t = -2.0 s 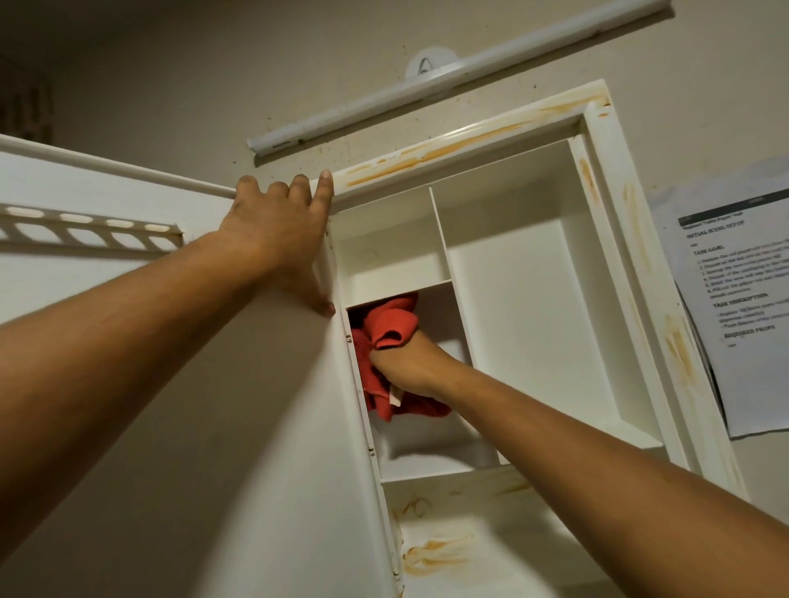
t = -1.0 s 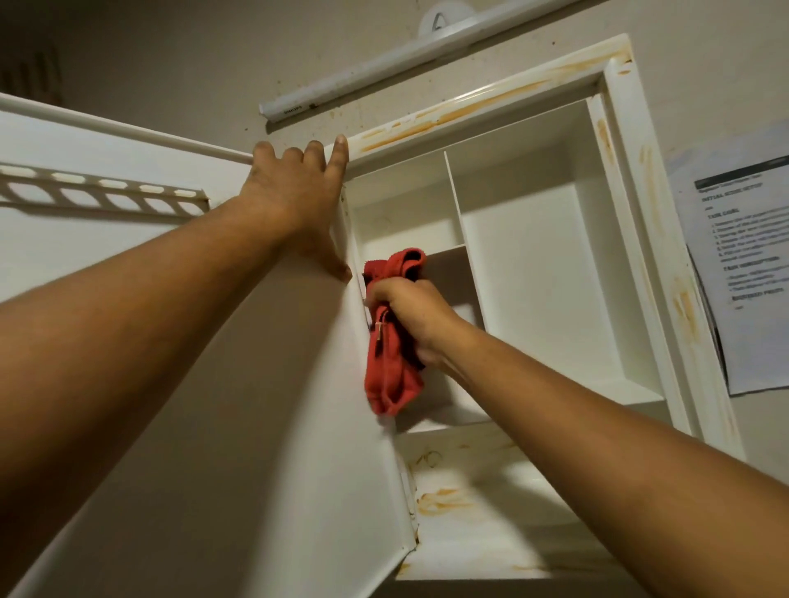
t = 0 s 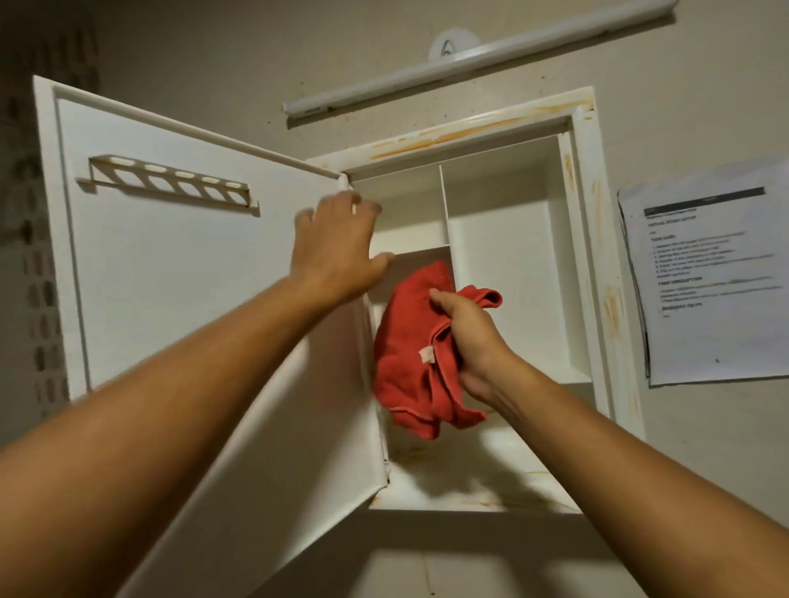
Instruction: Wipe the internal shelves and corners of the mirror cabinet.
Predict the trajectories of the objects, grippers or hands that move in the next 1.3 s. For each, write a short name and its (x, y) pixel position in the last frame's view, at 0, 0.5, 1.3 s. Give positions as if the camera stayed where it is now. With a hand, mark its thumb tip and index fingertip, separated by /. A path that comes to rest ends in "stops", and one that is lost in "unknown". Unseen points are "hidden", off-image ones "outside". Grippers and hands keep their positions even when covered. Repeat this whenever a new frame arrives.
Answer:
red cloth: (422, 349) (432, 361) (393, 395)
left hand: (399, 256)/(381, 212) (438, 319)/(439, 279) (382, 304)/(391, 327)
right hand: (425, 295)/(407, 308) (448, 286)/(410, 301) (449, 321)/(405, 354)

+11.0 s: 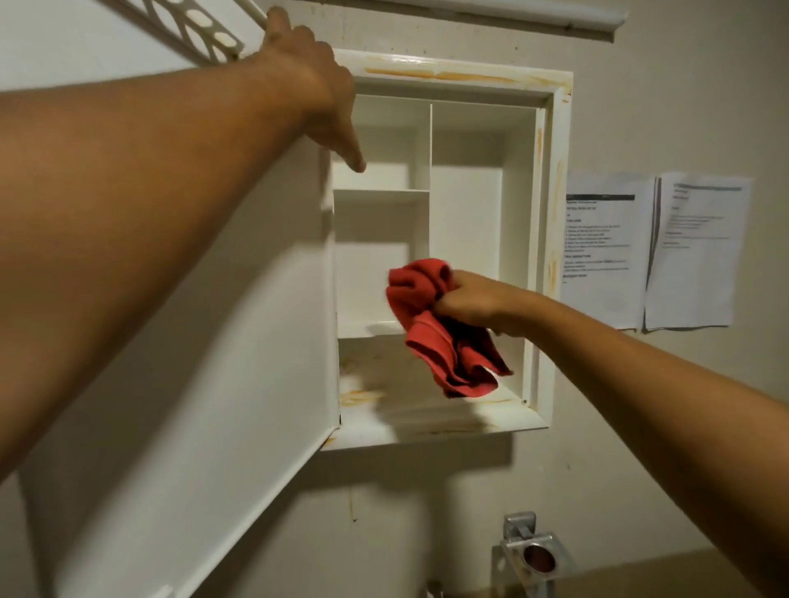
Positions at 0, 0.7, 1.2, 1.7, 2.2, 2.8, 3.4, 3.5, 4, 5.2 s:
red cloth: hidden (482, 386) (427, 365) (400, 381) (411, 386) (422, 388) (430, 389) (504, 382) (477, 391) (484, 405)

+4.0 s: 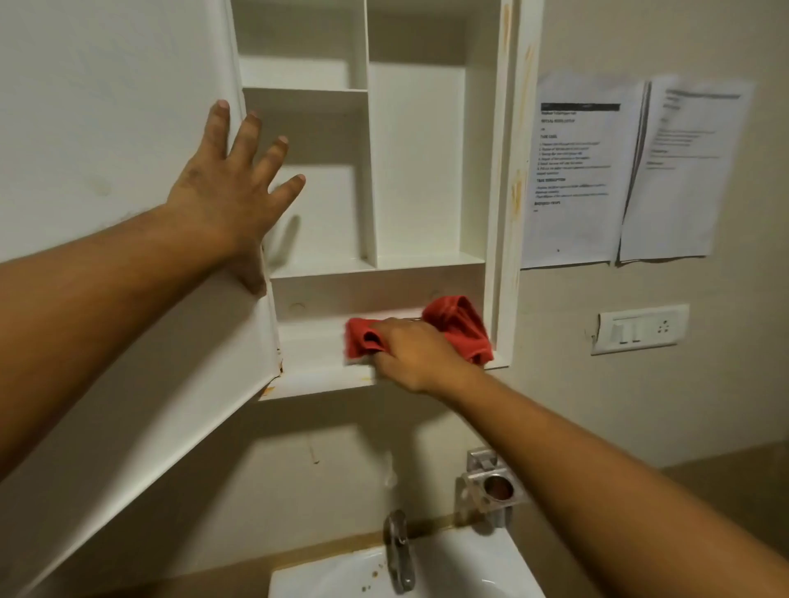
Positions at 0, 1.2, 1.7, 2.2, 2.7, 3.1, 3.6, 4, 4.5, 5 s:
red cloth: (432, 330) (439, 345) (372, 288) (382, 287) (365, 292) (304, 305) (301, 324) (388, 312) (331, 317) (319, 321)
left hand: (275, 296)/(307, 167) (272, 292)/(303, 172) (272, 288)/(306, 163) (273, 288)/(307, 157) (284, 282)/(272, 120) stops
right hand: (388, 348)/(387, 343) (438, 290)/(432, 305) (469, 231)/(412, 254) (453, 222)/(399, 256) (461, 241)/(399, 259) (324, 240)/(275, 304) (293, 343)/(315, 355) (377, 294)/(390, 298) (312, 332)/(305, 328) (301, 312)/(295, 314)

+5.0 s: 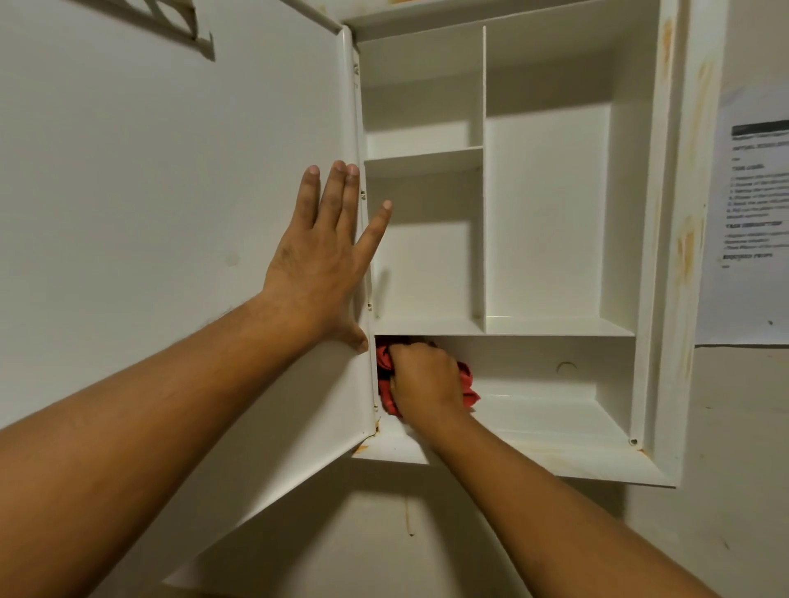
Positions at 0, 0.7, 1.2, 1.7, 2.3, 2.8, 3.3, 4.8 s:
red cloth: (422, 379) (566, 379) (554, 388) (423, 379) (495, 406) (462, 388) (462, 390) (474, 394)
right hand: (404, 367)/(399, 368) (525, 399)/(540, 383) (537, 406)/(528, 381) (411, 377)/(400, 376) (464, 390)/(487, 391) (400, 386)/(390, 378) (404, 378)/(393, 370) (393, 394)/(388, 388)

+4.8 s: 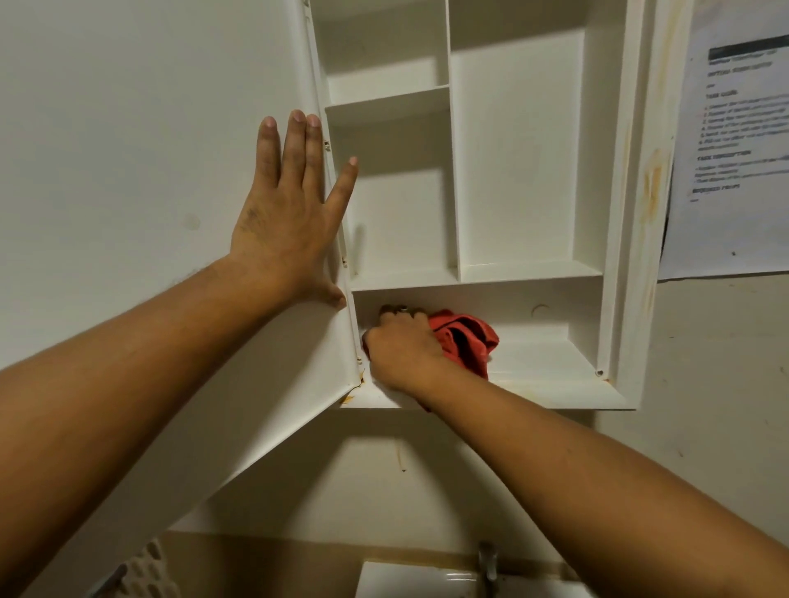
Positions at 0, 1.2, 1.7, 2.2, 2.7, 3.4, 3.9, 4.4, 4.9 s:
red cloth: (454, 344) (441, 359) (483, 396) (485, 415) (602, 422) (512, 416) (575, 424) (469, 420) (485, 422)
right hand: (375, 350)/(371, 344) (378, 353)/(377, 349) (423, 376)/(398, 354) (431, 405)/(415, 376) (518, 387)/(513, 376) (430, 412)/(420, 387) (557, 427)/(548, 382) (429, 416)/(426, 382) (467, 409)/(460, 376)

